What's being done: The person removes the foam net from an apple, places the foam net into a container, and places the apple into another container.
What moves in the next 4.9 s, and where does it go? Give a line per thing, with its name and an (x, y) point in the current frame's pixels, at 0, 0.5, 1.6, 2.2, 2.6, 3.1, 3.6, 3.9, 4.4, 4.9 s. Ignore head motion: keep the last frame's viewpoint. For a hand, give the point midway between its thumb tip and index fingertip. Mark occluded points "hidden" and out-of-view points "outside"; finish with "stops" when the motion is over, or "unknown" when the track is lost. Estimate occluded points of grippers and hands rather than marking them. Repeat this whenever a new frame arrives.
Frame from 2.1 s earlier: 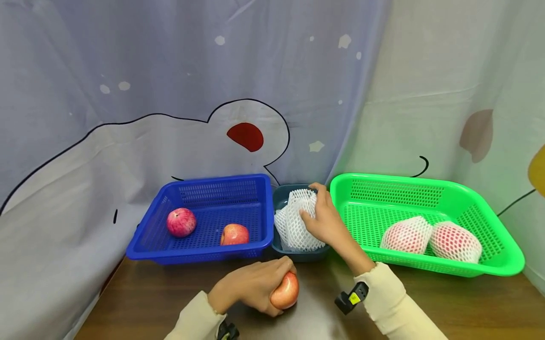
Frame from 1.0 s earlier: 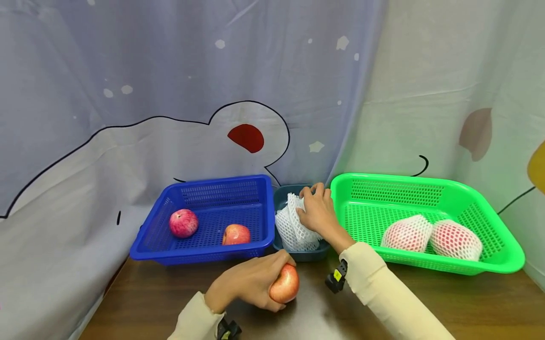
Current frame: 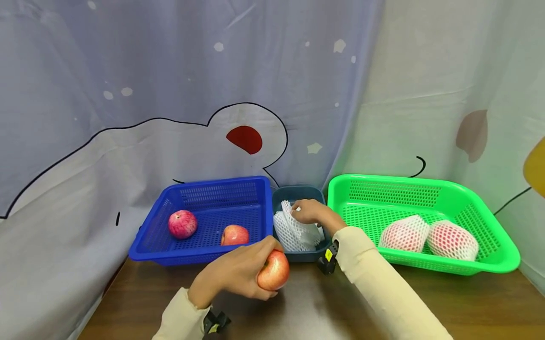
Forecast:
orange-red apple: (272, 270) (265, 262) (260, 248) (256, 233) (251, 226) (241, 223) (231, 219) (224, 216) (213, 219) (201, 230)
white foam net: (301, 226) (303, 226) (316, 222) (324, 225) (324, 226) (333, 217) stops
left hand: (279, 273) (272, 264) (268, 250) (263, 238) (255, 232) (247, 228) (238, 224) (231, 222) (219, 224) (208, 236)
right hand: (291, 211) (293, 210) (300, 193) (301, 199) (298, 206) (288, 215) (284, 228) (284, 231) (287, 239) (284, 244)

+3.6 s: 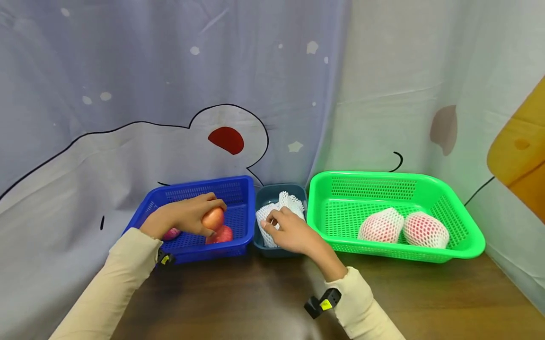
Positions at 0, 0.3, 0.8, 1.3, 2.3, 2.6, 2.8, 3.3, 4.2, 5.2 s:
orange-red apple: (212, 218) (205, 216) (196, 220) (184, 231) (172, 242) (170, 243) (169, 243) (166, 243) (160, 246) (160, 246)
left hand: (221, 224) (214, 221) (203, 224) (192, 236) (180, 243) (180, 244) (179, 244) (174, 244) (196, 227) (212, 206)
right hand: (265, 225) (265, 228) (267, 235) (265, 240) (272, 244) (274, 245) (275, 245) (277, 244) (283, 235) (306, 212)

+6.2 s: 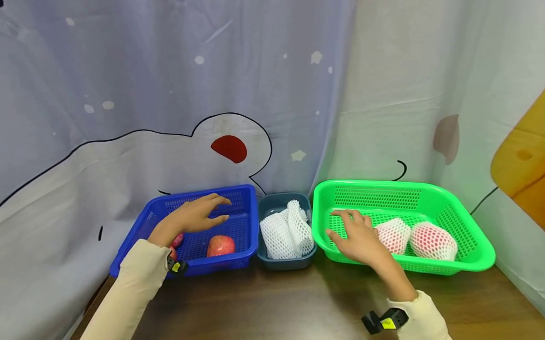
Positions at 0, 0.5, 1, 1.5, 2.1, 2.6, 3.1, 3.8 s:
left hand: (230, 211) (237, 216) (250, 225) (258, 232) (262, 234) (272, 243) (284, 254) (289, 260)
right hand: (328, 221) (335, 221) (341, 222) (347, 224) (348, 223) (355, 220) (365, 221) (363, 226)

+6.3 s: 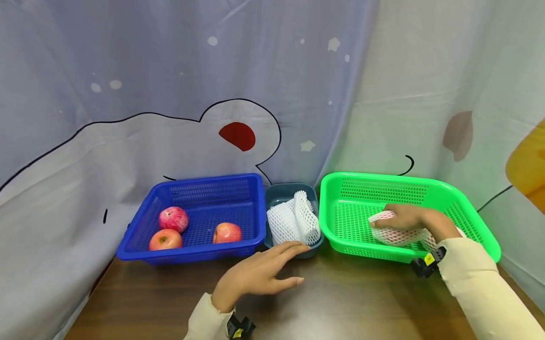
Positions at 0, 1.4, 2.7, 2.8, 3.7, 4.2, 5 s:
pinkish-red apple: (395, 230) (363, 222) (338, 244) (337, 245) (323, 261) (314, 264) (315, 269)
white foam net: (394, 230) (362, 222) (336, 244) (335, 246) (322, 261) (313, 264) (314, 269)
left hand: (307, 263) (306, 259) (304, 261) (304, 261) (300, 264) (294, 262) (295, 266)
right hand: (375, 217) (350, 210) (324, 233) (323, 236) (311, 250) (305, 261) (308, 269)

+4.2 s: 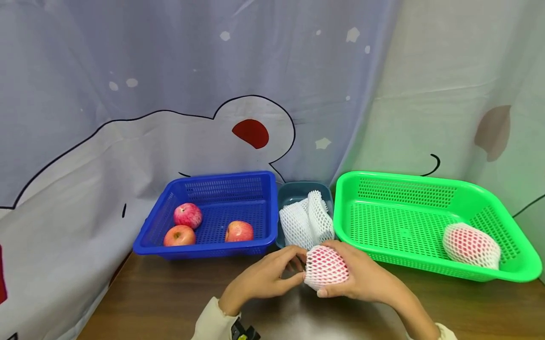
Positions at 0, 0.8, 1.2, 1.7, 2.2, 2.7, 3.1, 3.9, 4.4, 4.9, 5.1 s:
pinkish-red apple: (326, 269) (327, 274) (326, 276) (325, 279) (323, 281) (318, 281) (314, 281) (309, 281) (306, 282) stops
white foam net: (325, 269) (326, 274) (326, 276) (325, 279) (324, 281) (321, 282) (320, 283) (318, 283) stops
left hand: (306, 265) (307, 269) (306, 269) (306, 271) (306, 273) (305, 273) (305, 274) (305, 277) (305, 278) stops
right hand: (317, 265) (320, 274) (320, 276) (320, 279) (321, 281) (321, 280) (321, 279) (318, 280) (317, 279) (317, 284) (317, 285)

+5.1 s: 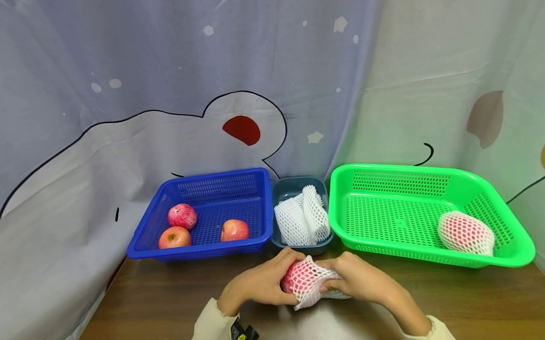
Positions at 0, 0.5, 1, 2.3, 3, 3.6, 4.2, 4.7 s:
pinkish-red apple: (300, 280) (298, 281) (296, 280) (295, 287) stops
white foam net: (313, 281) (313, 282) (315, 280) (321, 265) (324, 259) (324, 254) (317, 244) (316, 240)
left hand: (302, 277) (302, 278) (299, 278) (299, 285) (297, 289) stops
right hand: (314, 281) (314, 283) (316, 278) (328, 254) (329, 244) (325, 230) (319, 220) (313, 215)

